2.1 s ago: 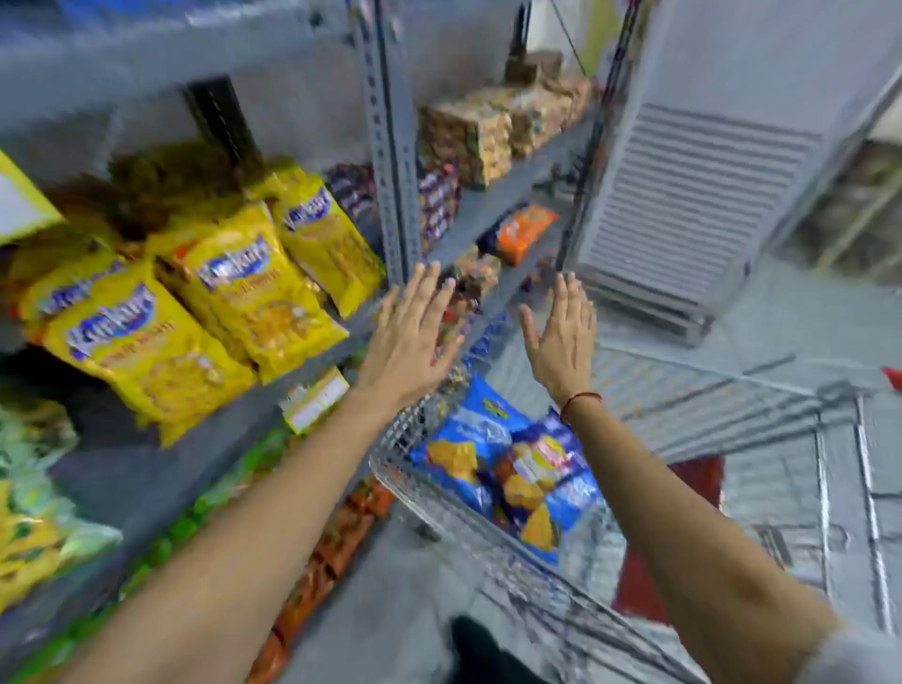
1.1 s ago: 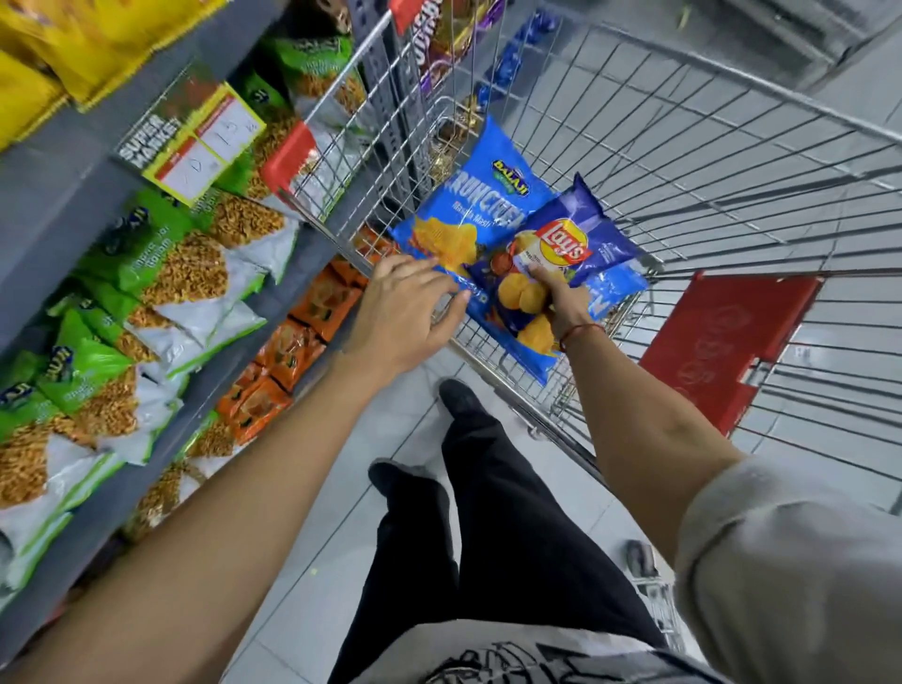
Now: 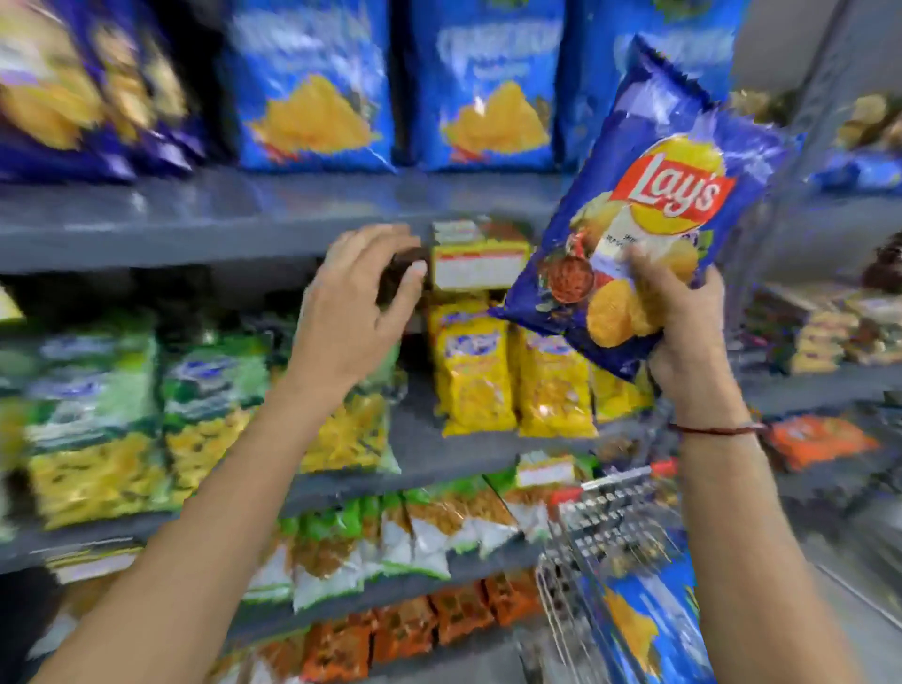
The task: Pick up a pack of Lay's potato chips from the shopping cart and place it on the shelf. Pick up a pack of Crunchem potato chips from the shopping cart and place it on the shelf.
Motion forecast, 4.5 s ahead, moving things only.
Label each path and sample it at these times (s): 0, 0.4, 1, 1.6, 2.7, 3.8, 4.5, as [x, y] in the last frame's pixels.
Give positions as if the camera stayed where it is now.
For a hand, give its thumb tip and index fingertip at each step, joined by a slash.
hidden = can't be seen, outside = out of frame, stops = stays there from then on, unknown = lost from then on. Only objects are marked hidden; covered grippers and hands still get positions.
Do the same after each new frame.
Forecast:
dark blue Lay's chips pack: [648, 219] [277, 0] [10, 64] [22, 68] stops
blue Balaji Crunchem chips pack: [648, 618] hidden hidden hidden [675, 602] [719, 556] [843, 218]
left hand: [413, 265]/[411, 245] [29, 199]/[12, 184] outside [113, 198]/[110, 187] [655, 576]/[632, 558] [711, 561]/[695, 553] [749, 285]/[736, 230]
right hand: [621, 251]/[648, 235] [276, 60]/[302, 32] outside/[86, 55] [178, 102]/[236, 72] [691, 636]/[700, 653] [747, 557]/[743, 560] outside

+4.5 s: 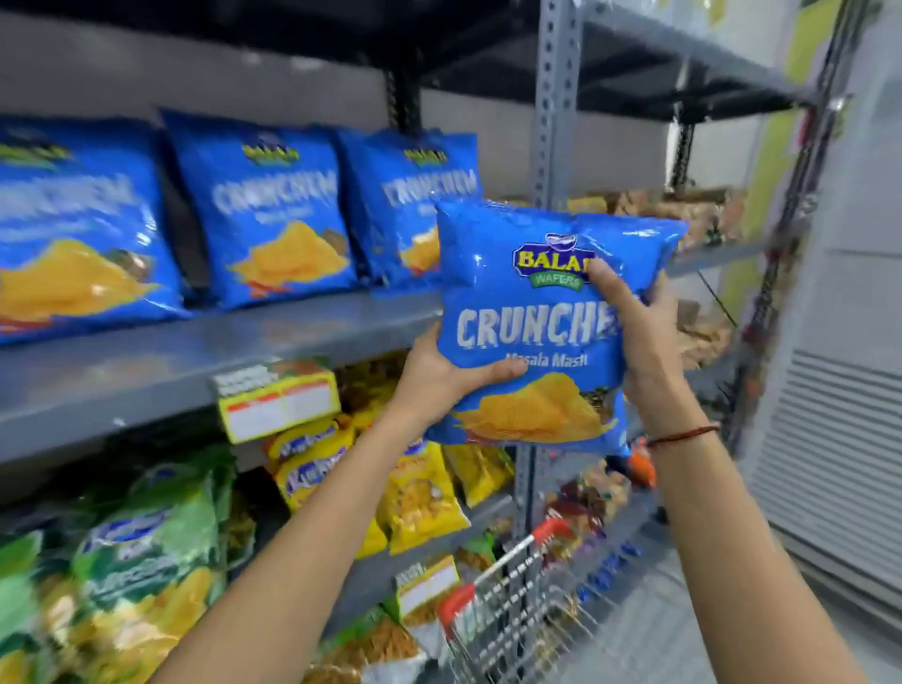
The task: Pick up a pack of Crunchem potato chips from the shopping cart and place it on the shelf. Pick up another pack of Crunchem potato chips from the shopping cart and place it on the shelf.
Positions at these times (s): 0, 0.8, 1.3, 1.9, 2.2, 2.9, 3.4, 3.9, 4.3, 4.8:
blue Balaji Crunchem chips pack: [543, 327] [252, 184] [273, 216] [179, 214] stops
blue Balaji Crunchem chips pack: outside outside outside outside outside outside outside [666, 667] [624, 484] [348, 236]
left hand: [518, 377]/[496, 332] [280, 218]/[244, 199] [270, 248]/[224, 236] [464, 339]/[447, 306] [580, 526]/[568, 495] outside outside outside/[630, 681] [598, 539]/[568, 489] [296, 331]/[287, 278]
right hand: [584, 262]/[596, 250] [322, 102]/[334, 109] [332, 148]/[356, 161] [506, 337]/[520, 331] [644, 554]/[657, 554] outside outside outside [637, 503]/[648, 493] [375, 243]/[401, 230]

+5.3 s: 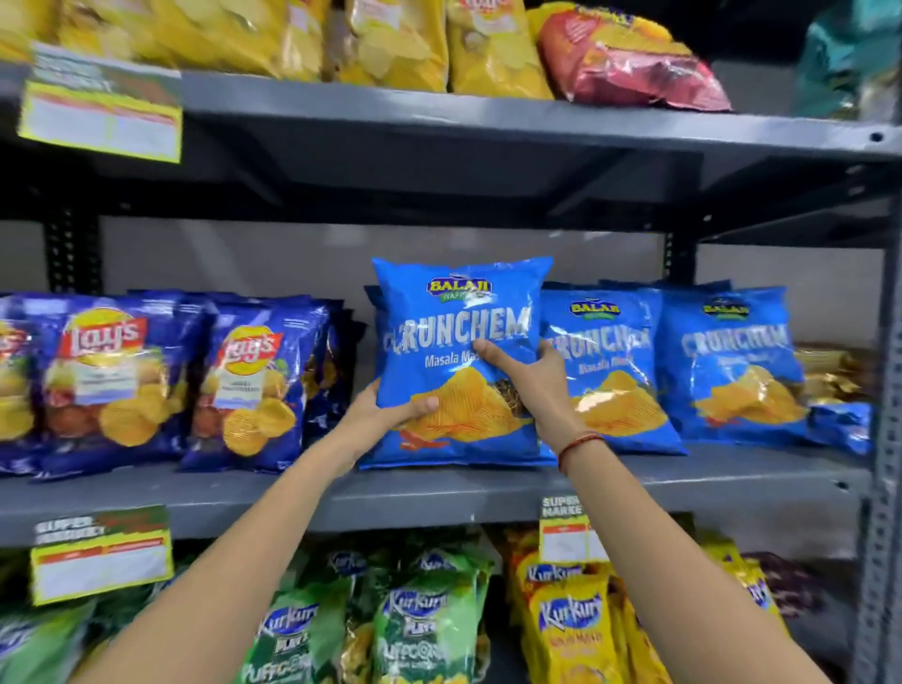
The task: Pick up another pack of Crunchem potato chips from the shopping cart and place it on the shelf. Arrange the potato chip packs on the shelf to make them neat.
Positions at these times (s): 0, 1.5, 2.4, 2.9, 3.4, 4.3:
dark blue Lay's chips pack: [254, 384] [253, 382] [231, 374] stops
blue Balaji Crunchem chips pack: [458, 362] [436, 375] [436, 375] [436, 375] [440, 374] [449, 360]
left hand: [442, 401]/[426, 377] [202, 475]/[170, 467] [201, 478]/[169, 488] [349, 388]/[335, 387] [425, 357]/[402, 353] [505, 324]/[483, 292]
right hand: [478, 340]/[500, 333] [230, 438]/[292, 404] [247, 418]/[299, 381] [463, 339]/[485, 331] [457, 337]/[482, 335] [557, 311]/[594, 289]

